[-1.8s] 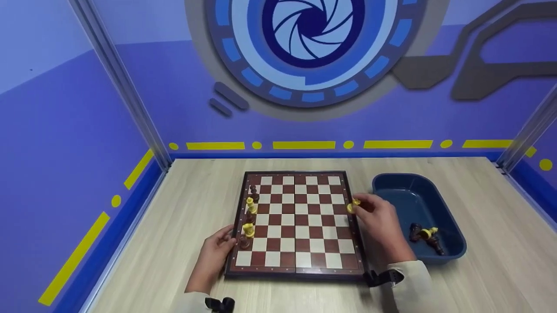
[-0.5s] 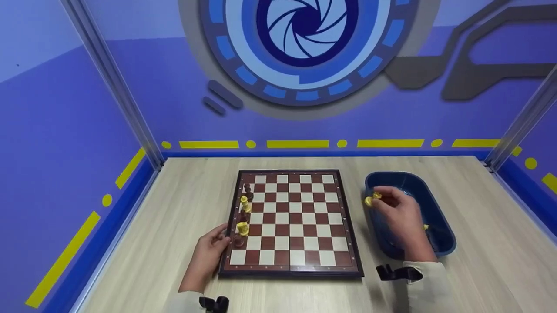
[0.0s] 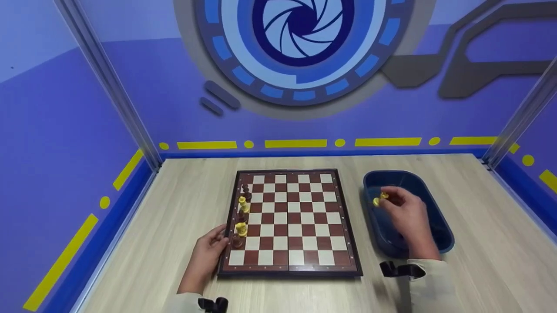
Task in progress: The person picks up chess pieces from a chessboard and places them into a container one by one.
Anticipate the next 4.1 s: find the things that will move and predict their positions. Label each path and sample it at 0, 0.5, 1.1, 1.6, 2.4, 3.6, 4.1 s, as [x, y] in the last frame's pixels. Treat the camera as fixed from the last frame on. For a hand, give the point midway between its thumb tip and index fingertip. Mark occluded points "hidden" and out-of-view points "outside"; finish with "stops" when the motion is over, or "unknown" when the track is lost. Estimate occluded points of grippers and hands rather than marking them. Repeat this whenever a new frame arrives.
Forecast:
yellow tall chess piece: [380, 199] [381, 207] hidden hidden [406, 245] stops
right hand: [383, 197] [383, 201] [378, 201] [362, 204] [327, 215] [291, 223] [277, 226]

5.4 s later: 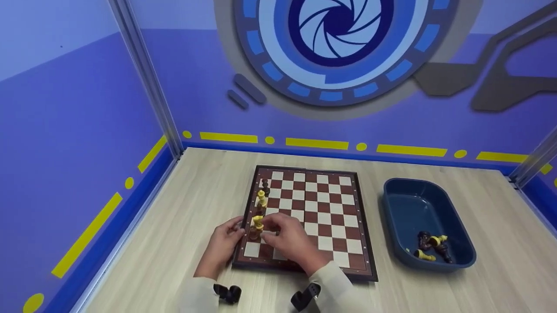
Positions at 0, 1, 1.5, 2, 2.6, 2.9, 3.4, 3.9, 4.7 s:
dark brown chess piece: [253, 234] [253, 233] [254, 233] [258, 231] [276, 228] [286, 225] [303, 220] [316, 214] [337, 207]
right hand: [264, 230] [252, 232] [253, 232] [257, 229] [275, 225] [285, 222] [305, 218] [319, 211] [341, 204]

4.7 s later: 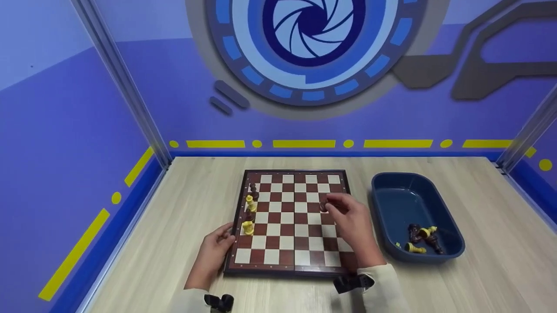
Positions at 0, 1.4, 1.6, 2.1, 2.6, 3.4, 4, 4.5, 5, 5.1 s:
dark brown chess piece: [326, 206] [373, 196] [378, 197] [389, 201] [389, 209] [397, 217] [404, 224] stops
right hand: [328, 203] [379, 194] [384, 194] [391, 197] [393, 199] [367, 198] [331, 205] [305, 217] [284, 222] [281, 222]

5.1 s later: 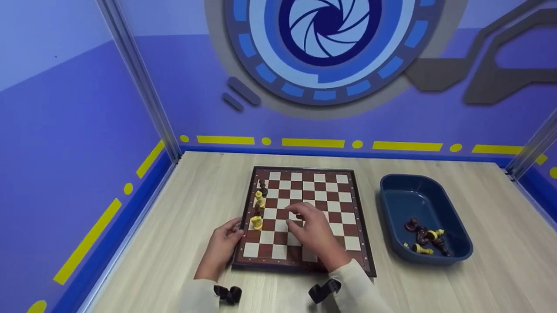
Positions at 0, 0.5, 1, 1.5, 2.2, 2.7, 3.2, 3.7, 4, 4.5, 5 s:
yellow knight chess piece: [257, 223] [257, 223] [257, 223] [255, 221] [259, 222] [272, 218] [289, 215] [308, 212] [319, 211] [334, 213] [354, 212]
right hand: [290, 218] [275, 219] [262, 221] [256, 222] [261, 220] [272, 218] [290, 214] [309, 211] [321, 210] [337, 211] [357, 209]

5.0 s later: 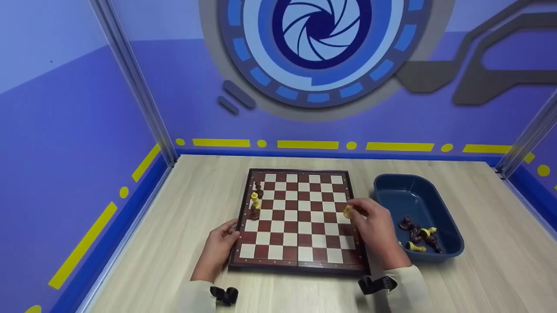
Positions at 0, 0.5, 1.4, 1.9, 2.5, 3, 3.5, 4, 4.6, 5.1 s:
yellow knight chess piece: [348, 211] [367, 211] [390, 207] hidden hidden [409, 235] stops
right hand: [351, 209] [370, 208] [394, 206] [395, 205] [385, 208] [371, 209] [355, 208] [338, 205] [320, 205] [304, 206]

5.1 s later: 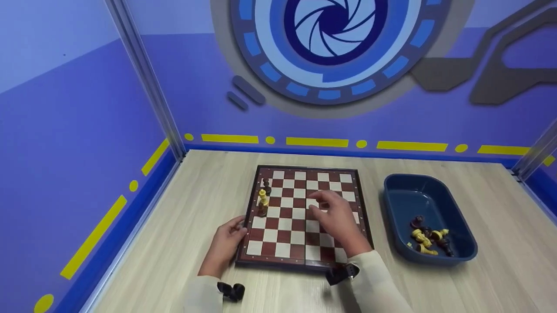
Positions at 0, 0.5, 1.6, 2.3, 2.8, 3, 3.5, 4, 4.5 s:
dark brown chess piece: [262, 210] [262, 210] [262, 210] [262, 210] [261, 210] [261, 209] [263, 209] [271, 210] [279, 208]
right hand: [313, 205] [298, 205] [273, 209] [265, 210] [262, 209] [262, 209] [263, 207] [271, 206] [280, 207]

